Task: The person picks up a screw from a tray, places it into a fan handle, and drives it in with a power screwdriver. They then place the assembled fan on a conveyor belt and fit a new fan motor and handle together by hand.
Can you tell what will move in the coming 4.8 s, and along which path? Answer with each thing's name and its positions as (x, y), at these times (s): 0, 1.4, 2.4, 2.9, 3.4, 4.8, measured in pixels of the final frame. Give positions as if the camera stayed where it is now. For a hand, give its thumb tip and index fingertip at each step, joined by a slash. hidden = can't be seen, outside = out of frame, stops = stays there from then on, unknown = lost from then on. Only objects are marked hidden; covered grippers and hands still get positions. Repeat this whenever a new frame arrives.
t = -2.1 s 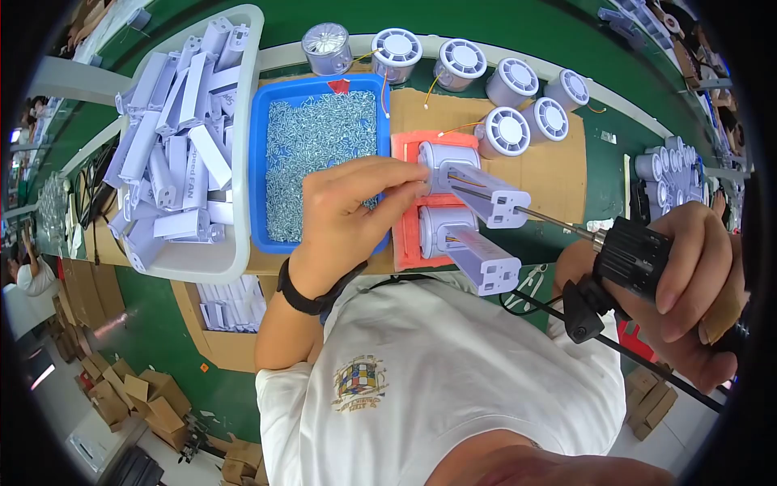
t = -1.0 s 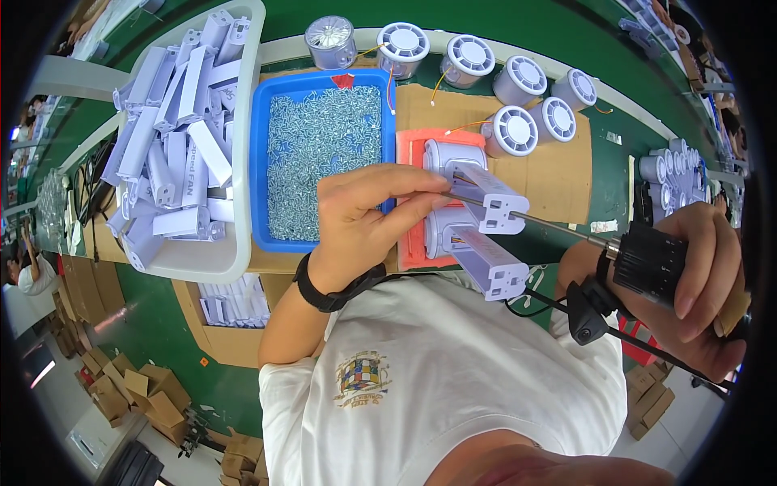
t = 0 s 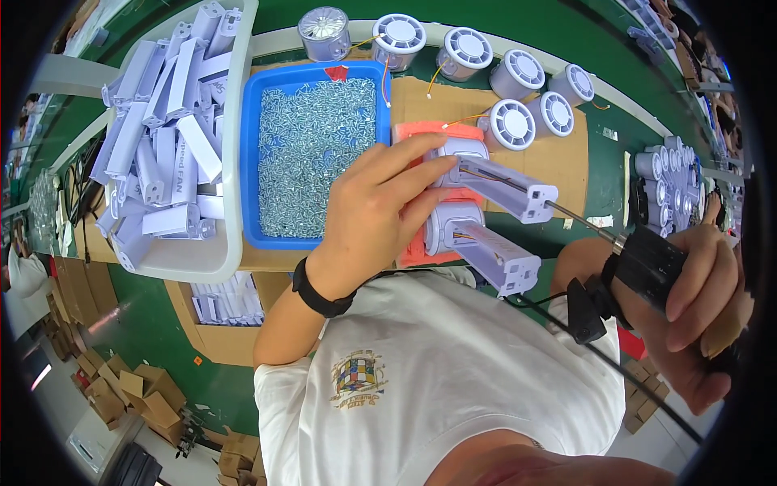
black power screwdriver: (668, 277) (659, 276) (658, 275) (660, 275) (664, 264) (644, 263)
left hand: (433, 195)/(443, 165) (427, 186)/(427, 164) (360, 158)/(352, 157) (430, 183)/(426, 169) (436, 185)/(434, 165) (443, 191)/(444, 160)

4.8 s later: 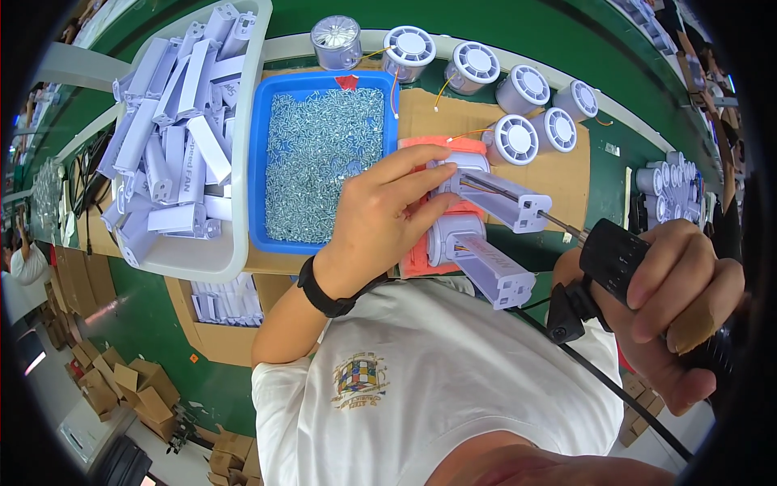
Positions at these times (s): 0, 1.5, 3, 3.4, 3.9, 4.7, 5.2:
black power screwdriver: (637, 277) (651, 295) (659, 278) (643, 283) (634, 277) (697, 375) (595, 211)
lavender fan with handle: (486, 190) (472, 181) (476, 191) (484, 190) (486, 193) (466, 176) (463, 175)
left hand: (446, 202)/(448, 172) (365, 167)/(361, 165) (448, 207)/(452, 187) (438, 203)/(447, 172) (444, 203)/(450, 173) (439, 193)/(440, 169) (405, 228)/(414, 184)
right hand: (667, 427)/(690, 348) (674, 426)/(683, 373) (709, 384)/(695, 345) (682, 415)/(681, 353) unknown

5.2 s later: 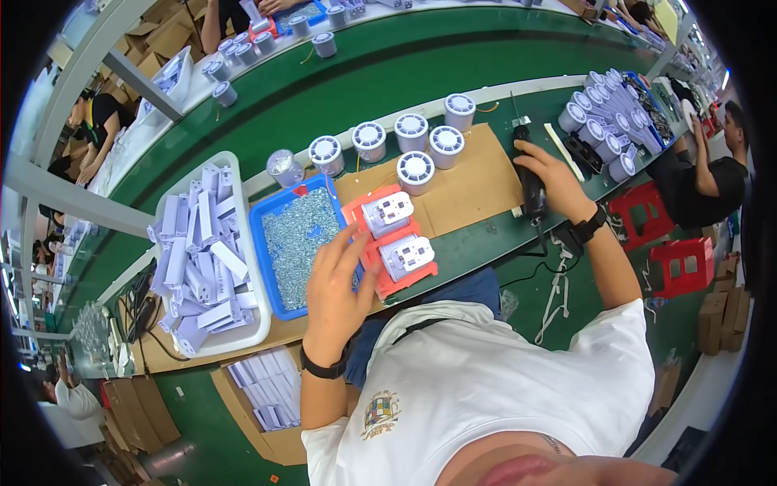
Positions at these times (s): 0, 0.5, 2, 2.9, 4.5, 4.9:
lavender fan with handle: (387, 213) (387, 213) (447, 43) (537, 58) stops
lavender fan with handle: (407, 256) (407, 256) (465, 32) (549, 56) stops
round fan motor head: (225, 94) (225, 94) (249, 85) (470, 193) (460, 194) (460, 194)
lavender fan handle shell: hidden hidden hidden hidden (287, 259) (485, 228)
left hand: (373, 267)/(362, 234) (388, 278)/(373, 235) (252, 89)/(237, 79) (457, 213)/(462, 175) (288, 273)/(230, 233) (438, 242)/(426, 187)
right hand: (538, 181)/(522, 157) (477, 225)/(439, 212) (456, 79)/(459, 64) (524, 244)/(512, 200) (438, 300)/(427, 248) (489, 250)/(501, 205)

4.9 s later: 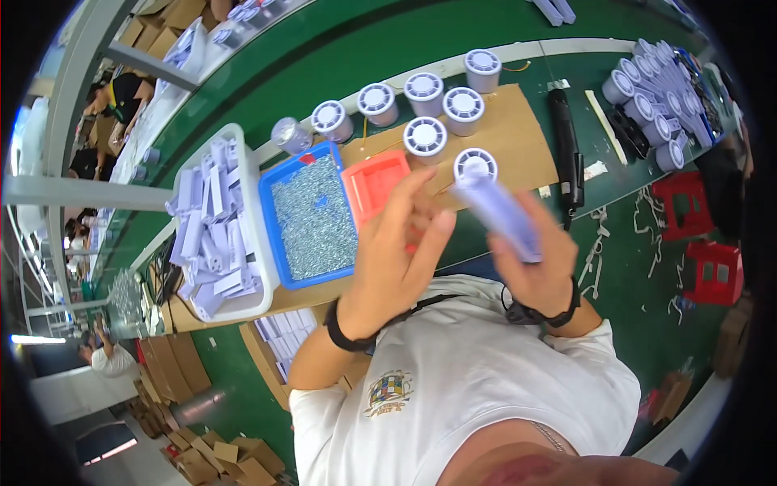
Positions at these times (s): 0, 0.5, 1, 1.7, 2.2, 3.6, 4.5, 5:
round fan motor head: (475, 169) (476, 174) (407, 171) (422, 222) (400, 247) (385, 270) (383, 189) (390, 183)
lavender fan handle shell: (500, 216) (582, 232) (522, 250) (472, 299) (465, 304) (429, 316) (389, 186) (384, 183)
round fan motor head: hidden hidden hidden (151, 162) (151, 162) (151, 162) (151, 162) (156, 127)
left hand: (443, 228)/(431, 165) (472, 191)/(483, 153) (409, 183)/(392, 135) (407, 229)/(397, 179) (359, 263)/(390, 206) (422, 323)/(406, 244) (377, 277)/(362, 244) (220, 59)/(212, 71)
right hand: (503, 241)/(521, 193) (575, 247)/(592, 217) (525, 262)/(535, 228) (457, 286)/(483, 253) (440, 294)/(463, 257) (424, 298)/(409, 245) (420, 200)/(389, 163) (528, 224)/(539, 207)

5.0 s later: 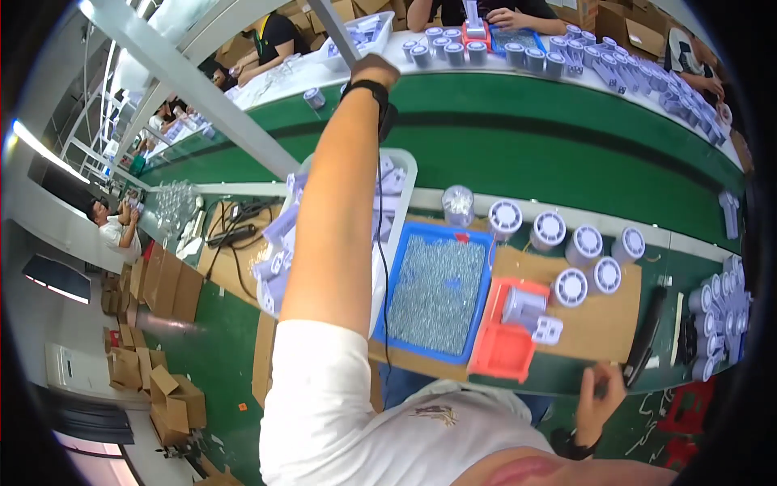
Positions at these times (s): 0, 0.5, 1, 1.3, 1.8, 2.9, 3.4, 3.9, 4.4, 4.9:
round fan motor head: (304, 96) (294, 82) (390, 95) (622, 205) (627, 285) stops
round fan motor head: (314, 98) (314, 98) (314, 98) (314, 98) (314, 98) (335, 105) (352, 110) (394, 86) (257, 300) (282, 361)
left hand: (394, 71)/(380, 78) (304, 88)/(304, 69) (396, 94)/(389, 86) (612, 222)/(630, 181) (642, 229)/(641, 193) (341, 93)/(334, 86) (359, 101)/(351, 89) (377, 70)/(387, 75) (227, 344)/(235, 282) (249, 390)/(251, 349)
right hand: (584, 377)/(598, 367) (570, 380)/(575, 378) (562, 365)/(566, 369) (564, 358)/(567, 366) (571, 361)/(574, 364) (561, 368)/(564, 372) (570, 367)/(572, 371) (575, 360)/(575, 365) (401, 380)/(409, 368) (324, 308)/(328, 290)

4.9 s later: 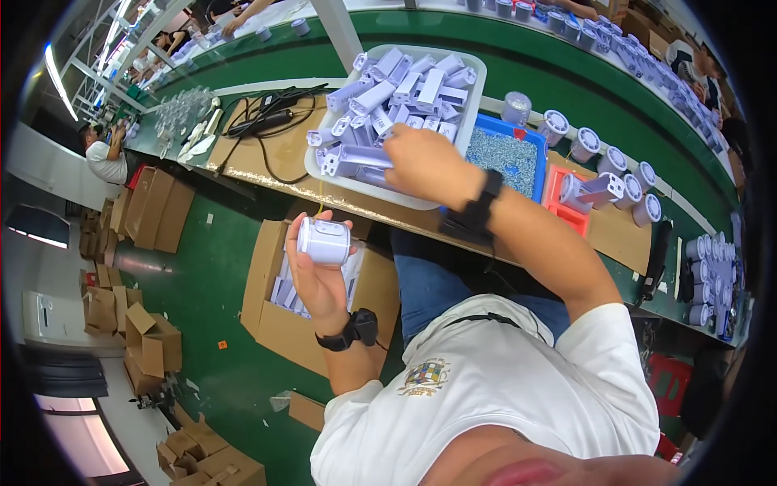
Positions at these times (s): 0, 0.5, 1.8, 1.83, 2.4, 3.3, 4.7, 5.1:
round fan motor head: (324, 239) (445, 265) (473, 244) (473, 244) (500, 241) (507, 241) (501, 274) (544, 259)
lavender fan handle shell: (362, 158) (490, 225) (583, 262) (580, 262) (565, 271) (570, 273) (554, 314) (603, 278)
left hand: (298, 253)/(299, 213) (404, 279)/(468, 232) (469, 238)/(498, 220) (469, 238)/(498, 220) (509, 247)/(511, 208) (500, 228)/(519, 222) (522, 311)/(533, 252) (558, 294)/(562, 223)
right hand: (394, 174)/(399, 159) (493, 265)/(503, 220) (605, 272)/(612, 248) (602, 272)/(610, 249) (554, 290)/(583, 255) (547, 277)/(574, 251) (540, 287)/(548, 254) (551, 279)/(575, 237)

